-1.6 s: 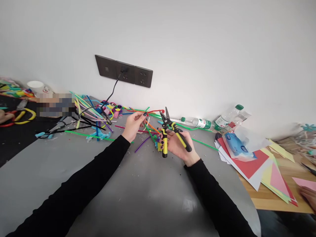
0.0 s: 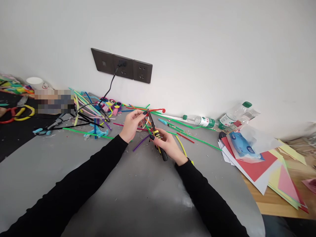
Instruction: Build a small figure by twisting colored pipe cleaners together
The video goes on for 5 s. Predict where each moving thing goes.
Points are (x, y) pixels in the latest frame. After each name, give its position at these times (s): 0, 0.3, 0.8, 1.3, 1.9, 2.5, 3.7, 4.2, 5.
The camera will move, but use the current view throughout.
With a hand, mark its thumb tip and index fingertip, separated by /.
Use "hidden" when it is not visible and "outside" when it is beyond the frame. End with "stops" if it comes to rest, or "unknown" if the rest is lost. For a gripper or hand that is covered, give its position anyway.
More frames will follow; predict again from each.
yellow and black pliers: (157, 136) (157, 135) (156, 135) (170, 126) (208, 140) stops
red pipe cleaner with curled end: (156, 110) (157, 111) (157, 112) (158, 121) (158, 121) (158, 121) (156, 126) (159, 127) (160, 124)
left hand: (149, 114)/(144, 116) (149, 115)/(145, 117) (149, 115)/(145, 117) (137, 113)/(137, 114) (135, 114)/(138, 110) (138, 115)/(143, 110) (155, 119)/(152, 123) (157, 123)/(151, 127) (155, 121)/(153, 121)
right hand: (151, 139)/(150, 131) (151, 138)/(150, 131) (150, 137)/(150, 131) (166, 127)/(162, 121) (207, 144)/(206, 136) (162, 124)/(160, 124) (160, 126)/(159, 128) (163, 124)/(164, 127) (164, 123)/(163, 122)

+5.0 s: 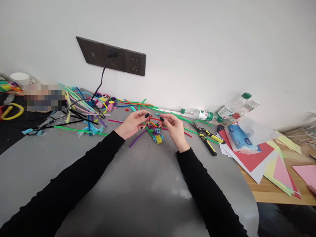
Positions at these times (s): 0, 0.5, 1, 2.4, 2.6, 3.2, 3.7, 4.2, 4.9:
red pipe cleaner with curled end: (155, 119) (154, 121) (156, 122) (158, 124) (158, 126) (158, 123) (155, 120) (156, 119) (158, 124)
left hand: (150, 116)/(148, 116) (149, 115)/(145, 119) (151, 118)/(147, 123) (155, 127)/(151, 128) (155, 131)/(151, 132) (154, 122)/(151, 125) (153, 117)/(150, 117) (155, 118)/(152, 120) (153, 129)/(154, 133)
right hand: (161, 117)/(160, 117) (161, 118)/(162, 117) (161, 119)/(164, 121) (165, 119)/(165, 120) (165, 120)/(164, 122) (166, 119)/(165, 120) (163, 119)/(160, 119) (160, 117)/(158, 117) (160, 123)/(158, 125)

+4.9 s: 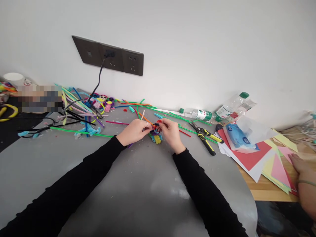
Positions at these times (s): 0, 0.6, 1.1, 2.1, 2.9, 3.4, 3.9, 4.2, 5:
left hand: (151, 129)/(152, 133) (153, 125)/(154, 128) (151, 126)/(152, 130) (151, 126)/(150, 130) (150, 127)/(150, 132) (153, 120)/(150, 126) (152, 121)/(151, 123) (151, 121)/(150, 123) (151, 124)/(151, 128)

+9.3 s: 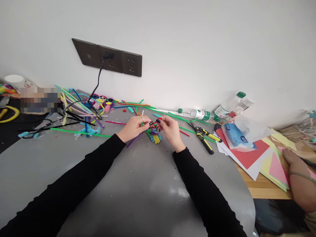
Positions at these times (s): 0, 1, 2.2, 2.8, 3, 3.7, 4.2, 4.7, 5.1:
left hand: (151, 123)/(150, 127) (151, 124)/(148, 129) (152, 119)/(149, 125) (152, 122)/(152, 120) (152, 122)/(152, 121) (151, 121)/(151, 124) stops
right hand: (157, 119)/(158, 123) (155, 121)/(156, 125) (159, 119)/(159, 124) (156, 120)/(157, 125) (156, 120)/(157, 125) (156, 120)/(157, 126) (155, 121)/(155, 121) (155, 123)/(150, 121) (154, 125)/(149, 122)

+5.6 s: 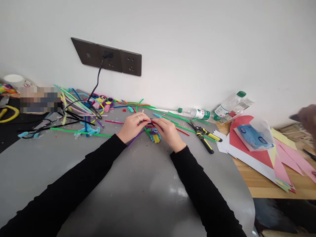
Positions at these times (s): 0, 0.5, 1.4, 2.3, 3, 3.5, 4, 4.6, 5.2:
multicolored pipe cleaner figure: (155, 136) (155, 136) (155, 136) (159, 125) (155, 121) (152, 118) stops
left hand: (150, 120)/(150, 123) (150, 120)/(150, 121) (152, 119)/(149, 119) (146, 120)/(143, 120) (155, 126)/(153, 121) (153, 121)/(146, 119) (154, 124)/(149, 117) (153, 124)/(149, 116) (154, 124)/(152, 115)
right hand: (154, 124)/(148, 122) (154, 120)/(153, 118) (155, 118)/(155, 121) (158, 122)/(161, 116) (159, 118)/(159, 112) (158, 120)/(156, 113) (158, 118)/(157, 114) (159, 119)/(161, 113) (154, 119)/(157, 116)

